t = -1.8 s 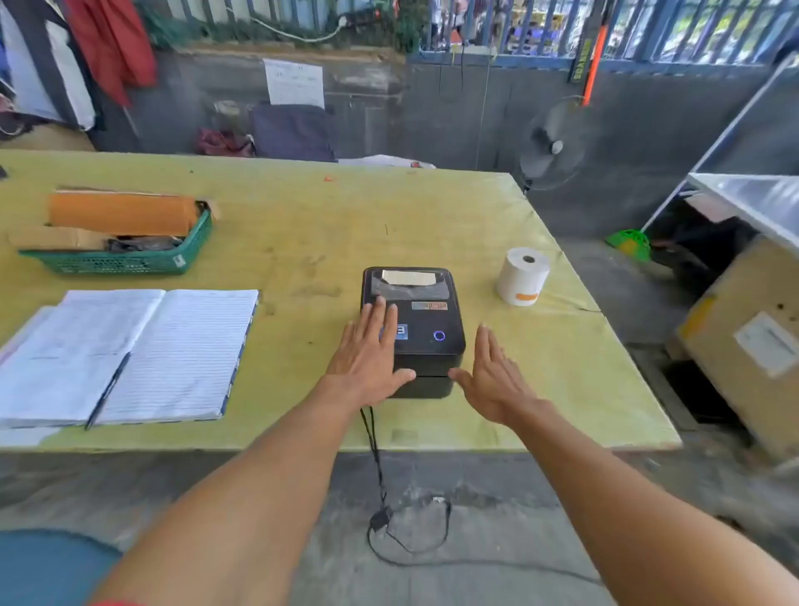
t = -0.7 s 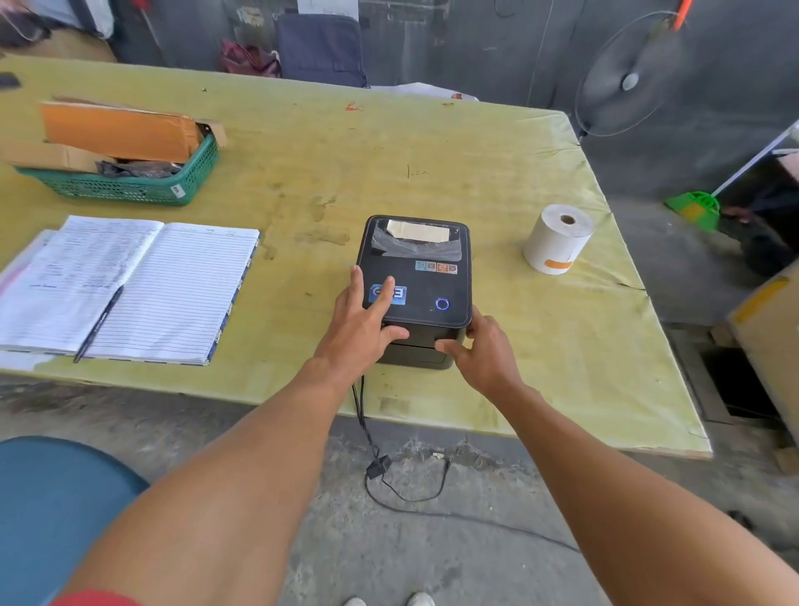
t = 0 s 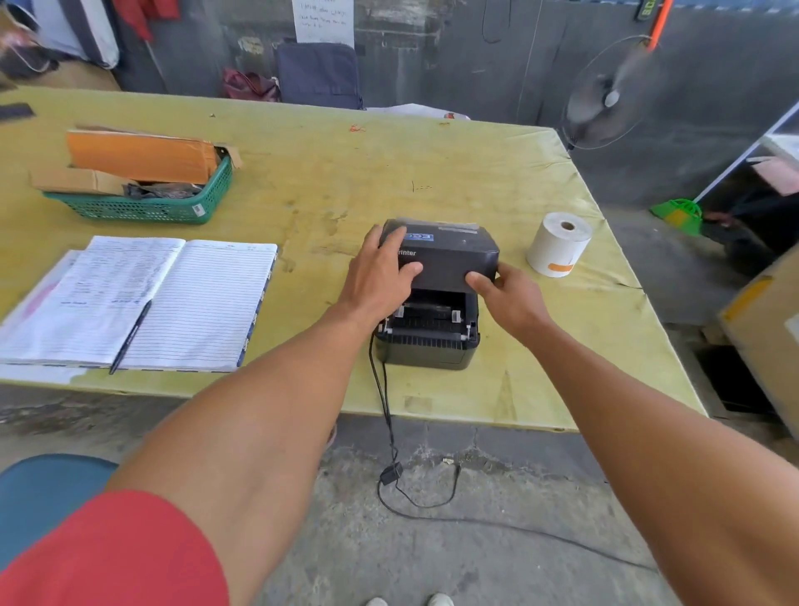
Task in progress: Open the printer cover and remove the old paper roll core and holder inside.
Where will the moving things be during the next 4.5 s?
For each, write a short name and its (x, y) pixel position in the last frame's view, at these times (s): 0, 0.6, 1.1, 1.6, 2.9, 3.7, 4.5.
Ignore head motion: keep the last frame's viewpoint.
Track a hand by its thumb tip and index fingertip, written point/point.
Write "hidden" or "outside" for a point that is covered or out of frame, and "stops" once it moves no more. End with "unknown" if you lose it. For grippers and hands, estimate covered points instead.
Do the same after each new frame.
black printer cover: (437, 247) (441, 188) (442, 181) (437, 188) stops
brown cardboard core: hidden (431, 272) (431, 272) (431, 272) (485, 261) (568, 381) (567, 347)
black holder spindle: hidden hidden hidden hidden (488, 261) (594, 383) (597, 348)
black holder end plate: hidden hidden hidden hidden (521, 269) (634, 385) hidden
black holder end plate: hidden hidden hidden hidden (448, 246) (530, 376) (532, 344)
left hand: (418, 265)/(396, 227) (417, 167)/(392, 163) (417, 141)/(395, 148) (369, 177)/(362, 171) (470, 240)/(462, 248) (564, 373)/(545, 370) (564, 336)/(544, 334)
right hand: (471, 274)/(476, 275) (480, 167)/(482, 206) (479, 139)/(488, 179) (499, 191)/(508, 204) (520, 265)/(510, 270) (620, 379)/(610, 387) (614, 337)/(609, 358)

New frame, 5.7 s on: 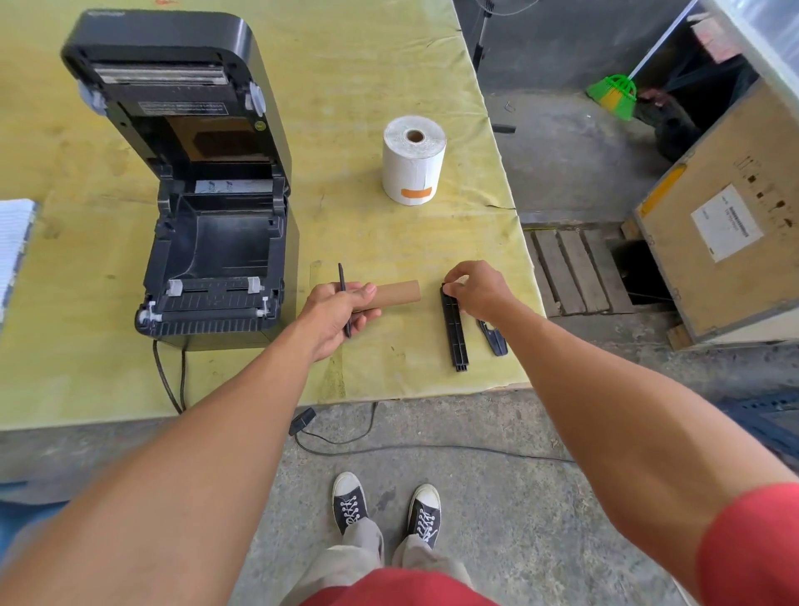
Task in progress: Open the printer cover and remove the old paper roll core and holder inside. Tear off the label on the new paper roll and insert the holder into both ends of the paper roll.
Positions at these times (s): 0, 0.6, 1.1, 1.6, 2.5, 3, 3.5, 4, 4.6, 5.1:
brown cardboard core: (386, 296) (403, 281) (405, 320) stops
black holder end plate: (345, 300) (363, 296) (359, 327) (366, 332) stops
white paper roll: (413, 160) (413, 160) (413, 160) (413, 160) (416, 162) (408, 175) (421, 151) (428, 176) (413, 185) (406, 179)
orange sticker label: (416, 192) (416, 192) (416, 192) (416, 192) (416, 192) (416, 196) (408, 141) (418, 143) (390, 154) (393, 140)
left hand: (376, 289)/(367, 289) (381, 279)/(384, 286) (364, 327)/(357, 323) (373, 335)/(349, 318) (391, 164)/(396, 143) (385, 174)/(382, 163) (392, 127)/(398, 140) (407, 162)/(409, 164) (381, 139)/(385, 162) (384, 133)/(387, 154)
right hand: (445, 285)/(450, 284) (422, 270)/(422, 278) (390, 309)/(416, 304) (386, 309)/(416, 303) (443, 218)/(457, 205) (427, 180)/(411, 138) (437, 126)/(443, 138) (448, 145)/(441, 170) (421, 150)/(445, 138) (403, 152)/(407, 157)

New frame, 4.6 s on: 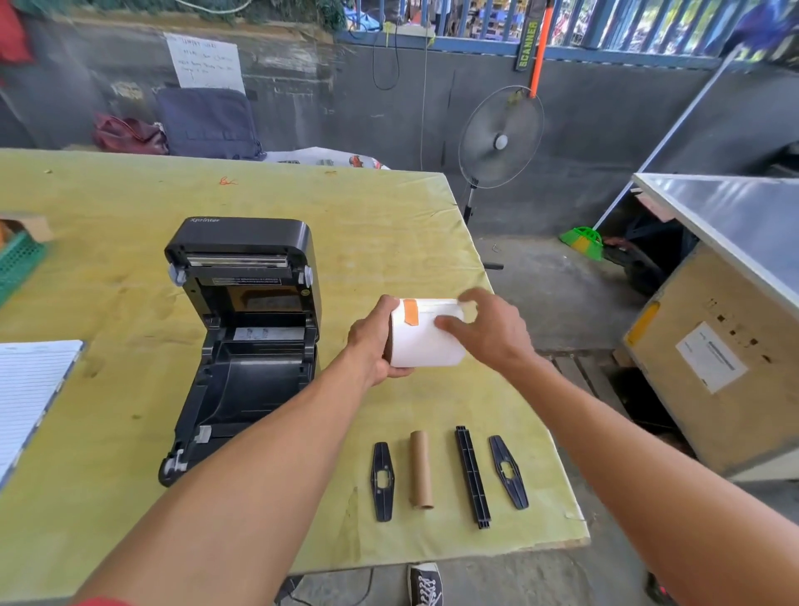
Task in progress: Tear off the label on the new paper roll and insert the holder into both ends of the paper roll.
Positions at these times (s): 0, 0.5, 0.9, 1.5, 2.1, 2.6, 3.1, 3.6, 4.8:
white paper roll: (427, 332) (420, 325) (422, 327) (419, 328) (421, 333) (406, 329) (407, 320) (408, 315) (436, 322)
orange sticker label: (411, 312) (414, 302) (412, 305) (410, 299) (434, 281) (455, 312) (442, 353) (445, 352) (454, 356)
left hand: (406, 304)/(407, 320) (408, 298)/(409, 313) (407, 298)/(408, 314) (402, 297)/(402, 315) (396, 307)/(400, 324) (384, 305)/(386, 317) (386, 299)/(385, 308) (387, 294)/(387, 303) (410, 318)/(405, 349)
right hand: (440, 315)/(458, 303) (424, 315)/(426, 318) (421, 311)/(419, 309) (426, 301)/(421, 309) (450, 280)/(440, 285) (475, 313)/(460, 308) (459, 355)/(443, 348) (465, 369)/(458, 344) (449, 317)/(446, 314)

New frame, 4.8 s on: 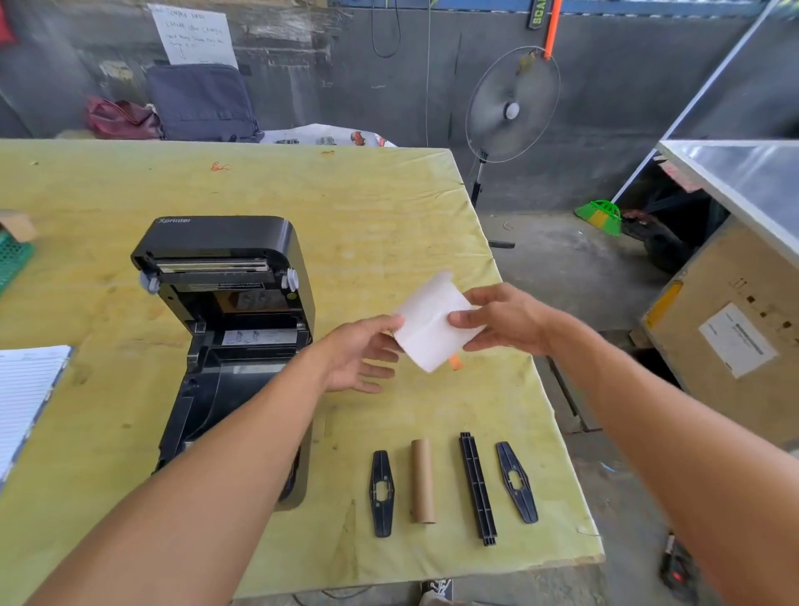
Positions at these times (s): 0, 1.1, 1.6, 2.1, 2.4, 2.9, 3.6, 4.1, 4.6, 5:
black holder spindle: (478, 487) (478, 487) (478, 487) (478, 487) (478, 487) (478, 487) (513, 332) (518, 314) (484, 318) (469, 325)
white paper roll: (437, 322) (432, 357) (411, 321) (408, 355) (420, 368) (428, 373) (404, 338) (423, 313) (431, 316) (427, 322)
left hand: (407, 322)/(403, 354) (421, 377)/(421, 348) (399, 338)/(400, 317) (380, 355)/(389, 353) (392, 342)/(406, 358) (406, 345)/(409, 352) (377, 311)/(377, 322) (395, 280)/(394, 300) (402, 278)/(399, 301) (401, 286)/(396, 307)
right hand: (450, 321)/(448, 315) (420, 321)/(444, 296) (413, 375)/(439, 278) (426, 359)/(438, 324) (445, 344)/(437, 348) (482, 359)/(473, 374) (532, 316)/(550, 316) (544, 298)/(569, 304) (495, 306)/(489, 310) (475, 318)/(465, 317)

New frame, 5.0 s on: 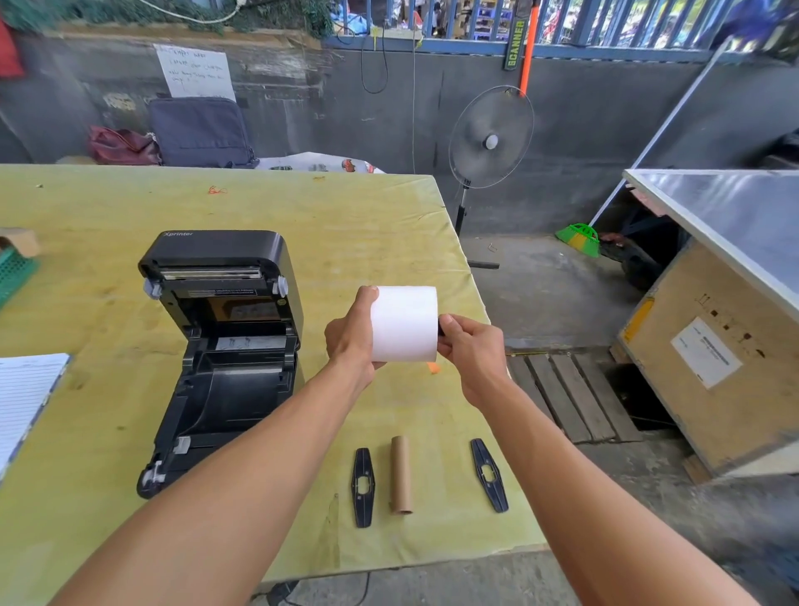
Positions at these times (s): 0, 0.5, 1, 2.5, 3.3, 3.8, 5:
black holder spindle: (441, 326) (436, 336) (442, 348) hidden (403, 340) (385, 351) hidden
black holder end plate: (488, 474) (488, 474) (485, 430) (465, 332) (468, 336) (469, 338) (374, 321)
black holder end plate: (363, 486) (363, 486) (363, 486) (363, 486) (364, 486) (372, 363) (280, 332)
white paper roll: (403, 324) (399, 337) (404, 349) (428, 338) (442, 342) (427, 351) (331, 328)
left hand: (379, 291)/(376, 311) (376, 309)/(371, 327) (383, 319)/(378, 337) (404, 305)/(400, 324) (379, 476)/(354, 458) (364, 332)/(368, 358) (298, 325)/(310, 323)
right hand: (446, 320)/(439, 321) (468, 407)/(479, 410) (468, 431)/(477, 430) (436, 305)/(449, 332) (449, 318)/(460, 340) (437, 324)/(446, 349) (371, 310)/(372, 321)

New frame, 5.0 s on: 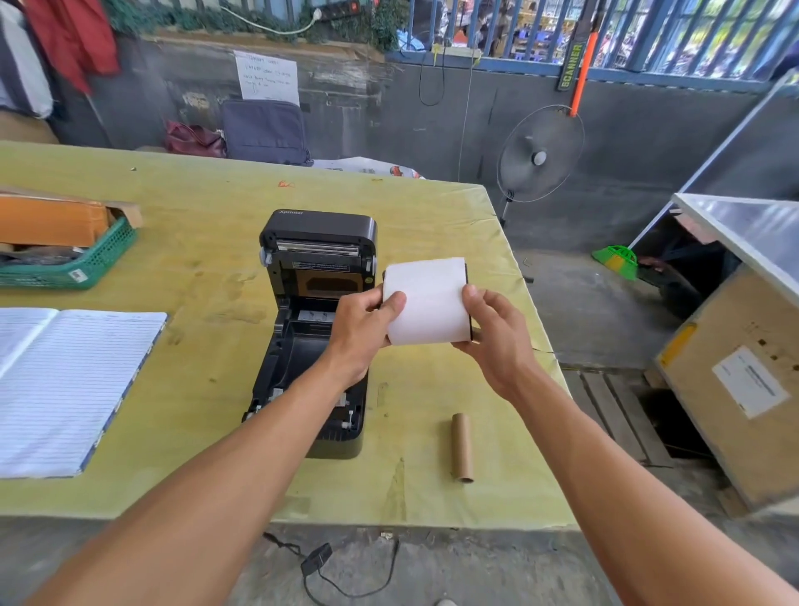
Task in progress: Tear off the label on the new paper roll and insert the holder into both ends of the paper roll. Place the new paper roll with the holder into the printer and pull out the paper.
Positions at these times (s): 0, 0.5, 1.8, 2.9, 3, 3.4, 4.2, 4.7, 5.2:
black holder end plate: (468, 297) (387, 319) hidden hidden hidden hidden hidden hidden hidden
black holder end plate: (385, 300) (296, 324) hidden hidden hidden hidden hidden hidden hidden
white paper roll: (427, 301) (346, 325) (315, 340) (321, 345) stops
left hand: (400, 295)/(410, 295) (322, 314)/(329, 317) (292, 338)/(297, 330) (297, 342)/(294, 331) (298, 347)/(293, 334) (303, 355)/(305, 296) (284, 368)/(296, 349) (285, 375)/(293, 363) (282, 378)/(287, 383)
right hand: (466, 287)/(460, 300) (368, 317)/(378, 329) (328, 337)/(350, 331) (331, 346)/(355, 342) (331, 351)/(353, 345) (331, 355)/(346, 304) (344, 380)/(341, 353) (346, 383)/(348, 379) (346, 393)/(340, 393)

